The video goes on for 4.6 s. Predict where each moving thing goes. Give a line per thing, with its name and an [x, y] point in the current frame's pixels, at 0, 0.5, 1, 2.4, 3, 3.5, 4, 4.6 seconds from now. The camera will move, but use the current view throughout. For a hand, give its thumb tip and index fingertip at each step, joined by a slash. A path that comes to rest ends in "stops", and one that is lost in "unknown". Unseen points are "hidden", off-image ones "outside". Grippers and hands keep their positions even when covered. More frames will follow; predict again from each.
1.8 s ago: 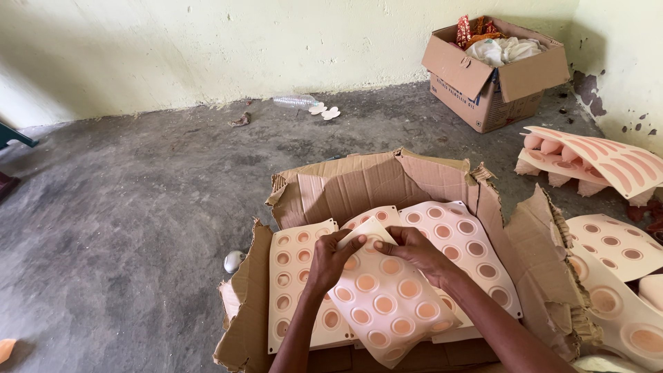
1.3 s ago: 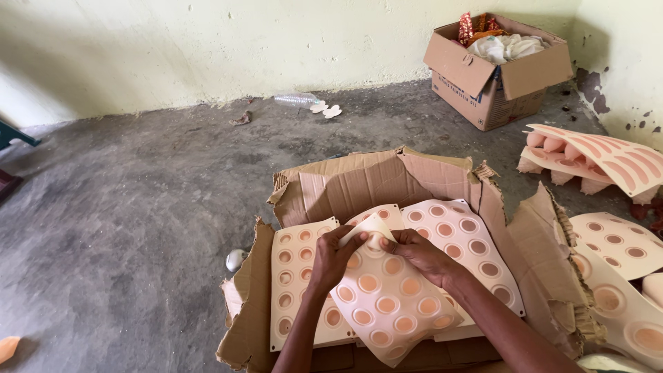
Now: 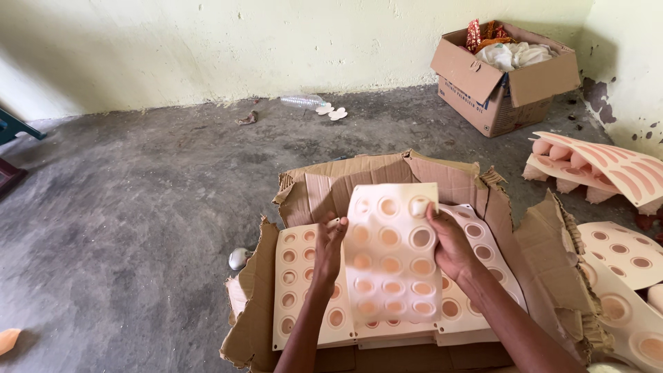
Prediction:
pale pink silicone mold with round cavities: [393, 263] [397, 263] [400, 263] [403, 275] [407, 284] [384, 263] stops
left hand: [344, 221]/[333, 217] [361, 235]/[368, 242] [362, 237]/[371, 231] [381, 250]/[381, 244] [382, 254]/[387, 244] [358, 238]/[356, 231] [359, 237]/[356, 233] [369, 240]/[364, 229]
right hand: [430, 208]/[415, 214] [437, 204]/[422, 209] [437, 203]/[424, 209] [427, 207]/[416, 213] [419, 208]/[405, 219] [411, 215]/[407, 234] [415, 214]/[409, 226] [409, 225]/[403, 228]

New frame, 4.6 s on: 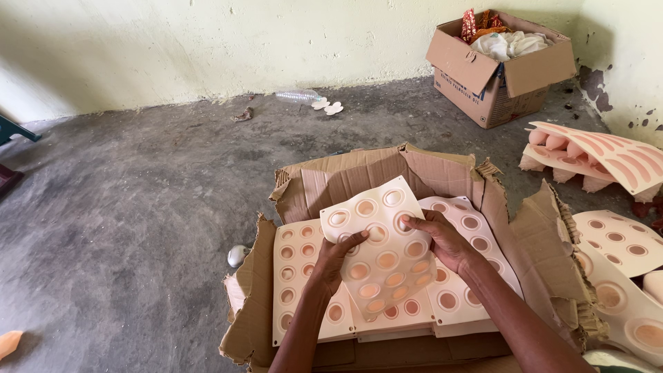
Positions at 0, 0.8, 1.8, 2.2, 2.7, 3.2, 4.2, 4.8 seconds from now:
pale pink silicone mold with round cavities: [385, 258] [397, 235] [378, 229] [379, 230] [384, 239] [383, 238] [383, 239] [363, 231]
left hand: [366, 234]/[361, 223] [365, 230]/[372, 236] [337, 220]/[344, 214] [338, 219]/[346, 215] [371, 237]/[370, 235] [371, 238]/[362, 236] [371, 242]/[364, 226] [351, 230]/[343, 219]
right hand: [407, 218]/[400, 221] [418, 207]/[414, 200] [412, 209]/[405, 220] [414, 209]/[407, 215] [408, 212]/[402, 217] [405, 213]/[403, 220] [393, 227]/[397, 212] [395, 226]/[396, 232]

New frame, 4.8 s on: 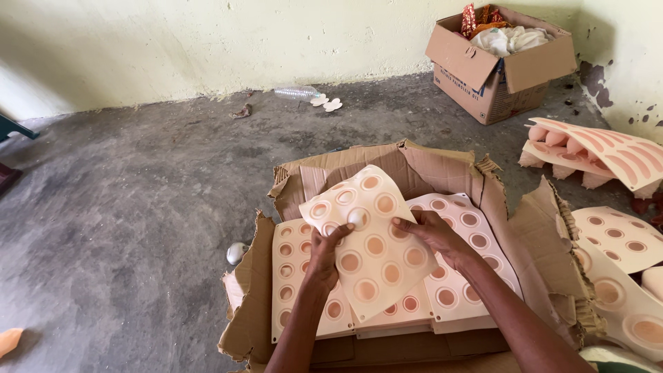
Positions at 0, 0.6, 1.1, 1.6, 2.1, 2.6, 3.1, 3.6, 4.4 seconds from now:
pale pink silicone mold with round cavities: [363, 228] [364, 231] [385, 225] [393, 222] [384, 222] [385, 222] [376, 228] [363, 210] [401, 210]
left hand: [351, 227]/[343, 215] [349, 222]/[339, 217] [359, 223]/[367, 230] [366, 231]/[370, 227] [360, 229]/[360, 219] [358, 234]/[362, 223] [344, 235]/[346, 225] [338, 224]/[335, 212] [362, 231]/[365, 260]
right hand: [395, 222]/[396, 229] [404, 215]/[394, 223] [420, 201]/[409, 208] [426, 197]/[415, 199] [418, 202]/[409, 205] [409, 209]/[406, 202] [425, 196]/[403, 210] [447, 196]/[394, 204] [420, 211]/[415, 200]

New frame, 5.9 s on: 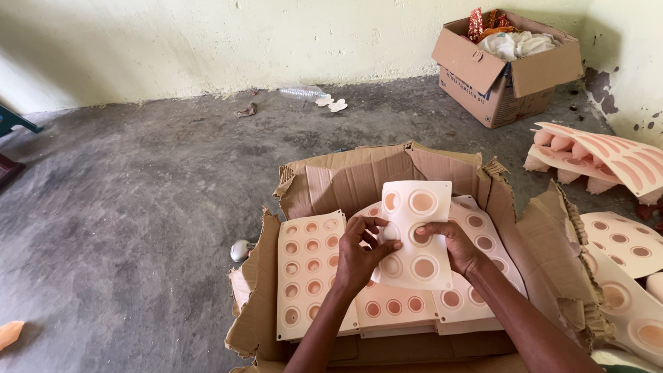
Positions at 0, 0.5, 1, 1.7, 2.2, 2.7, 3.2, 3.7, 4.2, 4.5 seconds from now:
pale pink silicone mold with round cavities: [407, 234] [402, 233] [374, 218] [387, 225] [383, 222] [385, 225] [384, 225] [385, 238] [387, 248] [389, 249]
left hand: [399, 245]/[385, 227] [387, 239]/[382, 236] [366, 226]/[359, 230] [373, 230]/[366, 230] [371, 227]/[363, 228] [375, 231]/[366, 233] [373, 230]/[365, 231] [354, 218]/[337, 204] [379, 228]/[369, 212] [378, 227]/[372, 227]
right hand: [423, 231]/[411, 224] [418, 230]/[408, 228] [403, 221]/[397, 217] [407, 219]/[397, 228] [397, 231]/[395, 217] [400, 230]/[396, 211] [398, 231]/[397, 210] [415, 231]/[403, 212] [413, 234]/[396, 218] [412, 234]/[394, 222]

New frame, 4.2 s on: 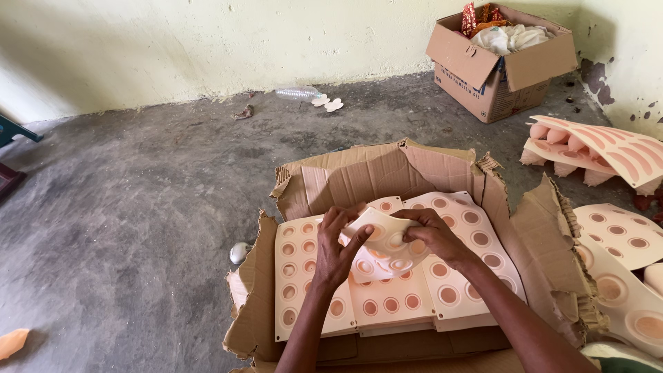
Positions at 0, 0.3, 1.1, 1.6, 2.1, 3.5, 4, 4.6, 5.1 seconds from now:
pale pink silicone mold with round cavities: [382, 247] [385, 247] [390, 246] [394, 248] [393, 251] [395, 255] [394, 238] [386, 236] [366, 229]
left hand: [373, 227]/[363, 211] [372, 225]/[367, 226] [365, 224]/[372, 224] [378, 229]/[376, 237] [376, 229]/[373, 229] [372, 229]/[373, 221] [364, 225]/[358, 203] [359, 222]/[350, 212] [335, 214]/[328, 212]
right hand: [409, 232]/[391, 216] [408, 232]/[390, 220] [403, 232]/[390, 223] [395, 241]/[391, 232] [392, 240]/[383, 234] [388, 241]/[378, 236] [405, 217]/[397, 213] [431, 192]/[415, 187] [422, 200]/[409, 201]

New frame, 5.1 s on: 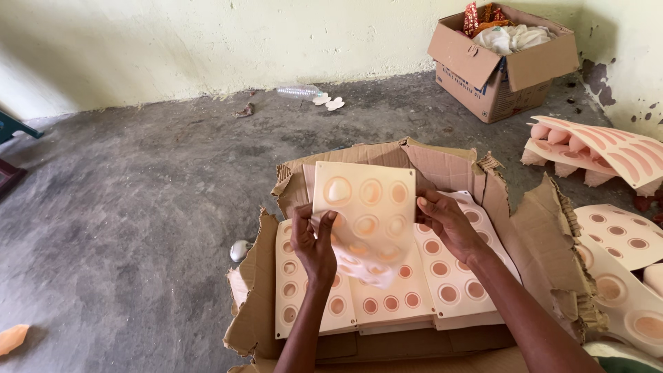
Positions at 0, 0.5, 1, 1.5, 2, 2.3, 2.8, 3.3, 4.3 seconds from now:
pale pink silicone mold with round cavities: [366, 228] [381, 250] [374, 252] [374, 253] [375, 259] [379, 255] [378, 253] [374, 251] [378, 256]
left hand: [335, 213]/[328, 211] [353, 219]/[347, 221] [349, 212]/[341, 210] [339, 210]/[337, 209] [340, 210]/[340, 211] [343, 210]/[343, 215] [353, 218]/[350, 210] [351, 236]/[333, 229] [338, 258]/[338, 236]
right hand: [421, 199]/[408, 199] [420, 200]/[413, 202] [404, 219]/[399, 214] [402, 225]/[392, 222] [403, 223]/[398, 229] [413, 208]/[403, 212] [407, 210]/[401, 208] [400, 239]/[402, 215] [417, 255]/[407, 232]

